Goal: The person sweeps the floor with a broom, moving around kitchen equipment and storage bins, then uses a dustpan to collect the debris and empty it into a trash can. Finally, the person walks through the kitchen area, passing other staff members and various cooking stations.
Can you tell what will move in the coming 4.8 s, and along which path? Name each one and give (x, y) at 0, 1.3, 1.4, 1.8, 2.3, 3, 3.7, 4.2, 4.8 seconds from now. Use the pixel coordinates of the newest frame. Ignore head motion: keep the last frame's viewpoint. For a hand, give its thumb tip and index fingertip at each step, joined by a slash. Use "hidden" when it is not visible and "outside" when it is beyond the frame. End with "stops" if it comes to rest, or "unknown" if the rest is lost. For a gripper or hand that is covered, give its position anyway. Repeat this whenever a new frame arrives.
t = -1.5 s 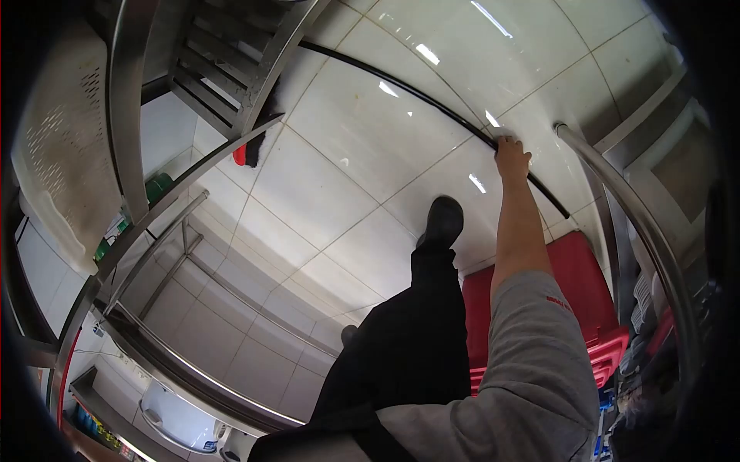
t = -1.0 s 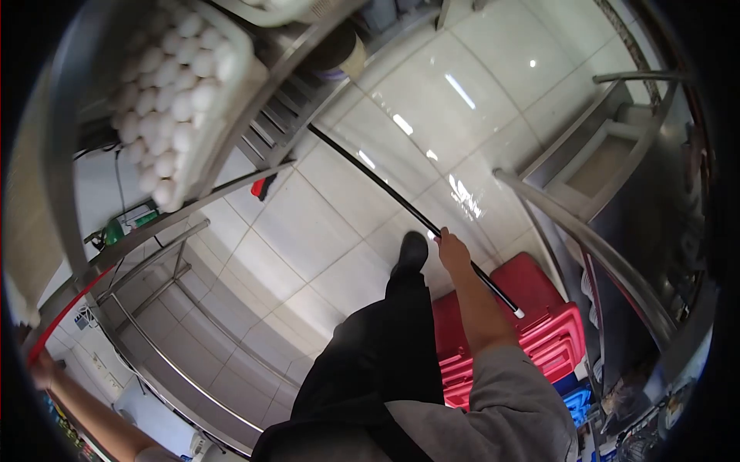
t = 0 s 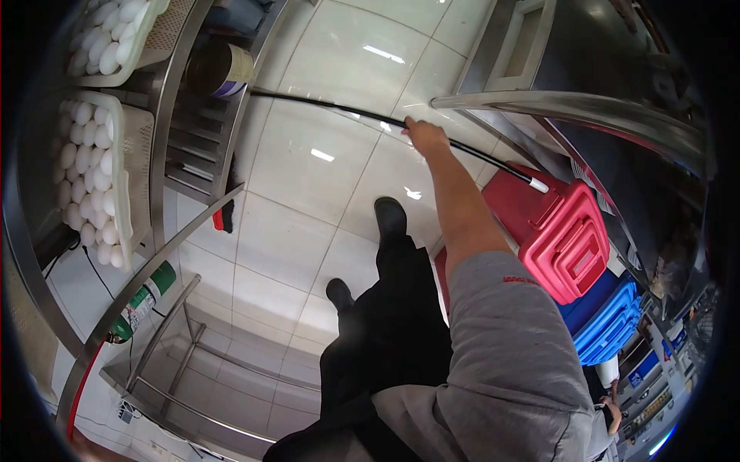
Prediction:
red-handled broom: (90, 367) (91, 371) (90, 378) (81, 383) (75, 361) (88, 418) (134, 452) outside outside
black-handled floor squeegee: (376, 117) (399, 142) (408, 152) (497, 265) outside outside (566, 432) (579, 422) outside
right hand: (404, 131)/(411, 126) (464, 164)/(451, 146) (478, 179)/(466, 161) (556, 338)/(564, 317) outside outside (568, 436)/(567, 434) (586, 422)/(588, 419) unknown

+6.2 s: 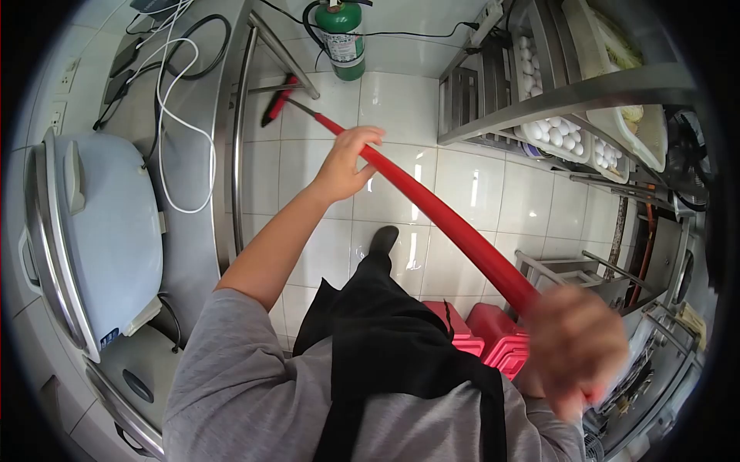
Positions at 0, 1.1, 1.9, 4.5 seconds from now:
red-handled broom: (410, 187) (466, 155) (534, 248) (411, 294)
left hand: (374, 155)/(367, 141) (446, 122)/(428, 128) (509, 223)/(500, 214) (363, 240)/(354, 238)

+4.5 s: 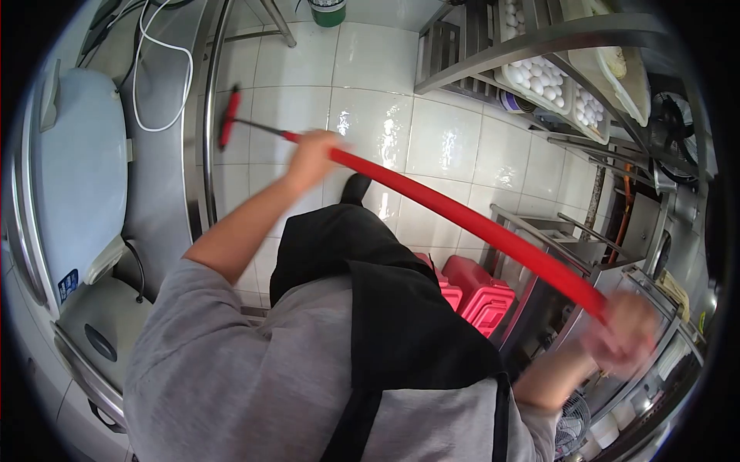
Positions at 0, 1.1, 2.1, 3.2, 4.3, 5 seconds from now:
red-handled broom: (399, 182) (386, 214) (459, 378) (372, 361) (417, 375) (413, 388)
left hand: (341, 156)/(331, 153) (332, 184)/(319, 188) (471, 369)/(461, 362) (368, 309)/(359, 310) (403, 366)/(398, 364) (428, 356)/(417, 354)
right hand: (631, 362)/(617, 358) (597, 304)/(585, 315) outside outside outside outside

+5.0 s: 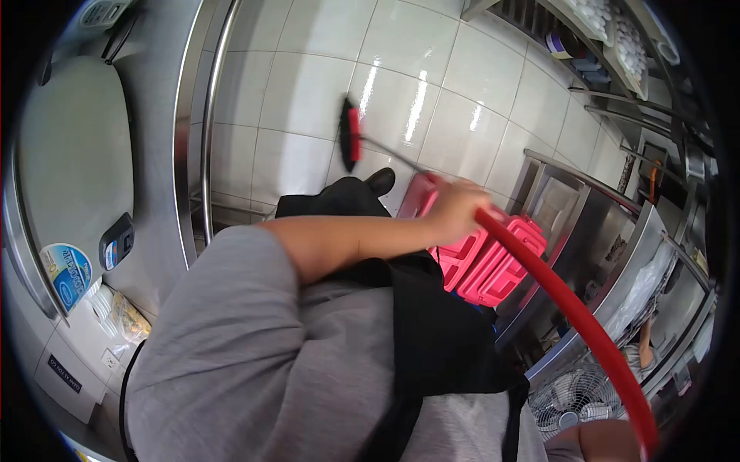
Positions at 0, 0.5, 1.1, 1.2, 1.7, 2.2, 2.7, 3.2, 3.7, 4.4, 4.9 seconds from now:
red-handled broom: (491, 225) (459, 11) outside outside hidden hidden hidden hidden hidden (634, 80) (570, 158)

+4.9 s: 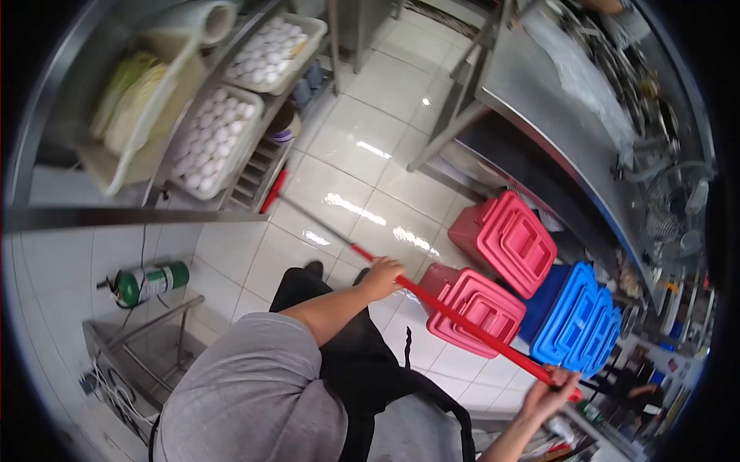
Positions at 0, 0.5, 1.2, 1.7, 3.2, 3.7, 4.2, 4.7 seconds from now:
red-handled broom: (410, 288) (358, 265) (345, 238) (407, 240) (427, 65) (433, 52) outside outside
left hand: (402, 286)/(401, 276) (350, 261)/(357, 257) (360, 263)/(356, 262) (424, 248)/(412, 242) (454, 100)/(443, 90) (438, 79)/(430, 73) (489, 50)/(469, 44) outside
right hand: (580, 375)/(570, 380) (450, 348)/(439, 349) (438, 392)/(427, 394) outside (420, 53)/(419, 105) (490, 47)/(482, 64) unknown

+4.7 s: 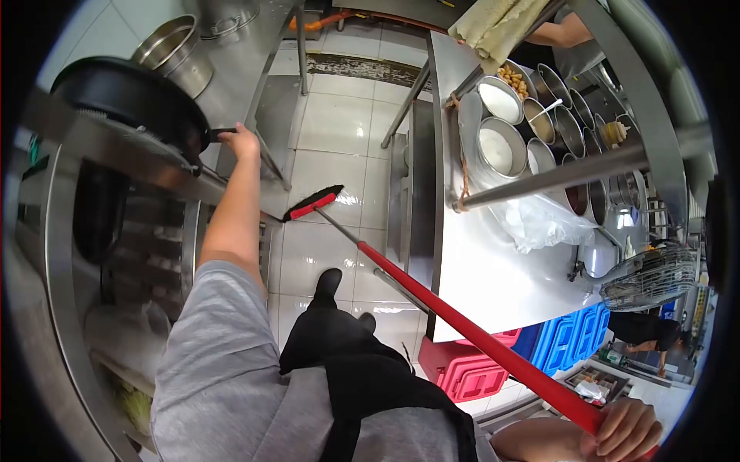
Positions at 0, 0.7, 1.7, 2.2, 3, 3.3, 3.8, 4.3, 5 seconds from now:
red-handled broom: (428, 298) (408, 238) (379, 214) (344, 196) (402, 243) (378, 169) (359, 151) (387, 181) (400, 138)
large black pan: (133, 106) hidden (130, 122) stops

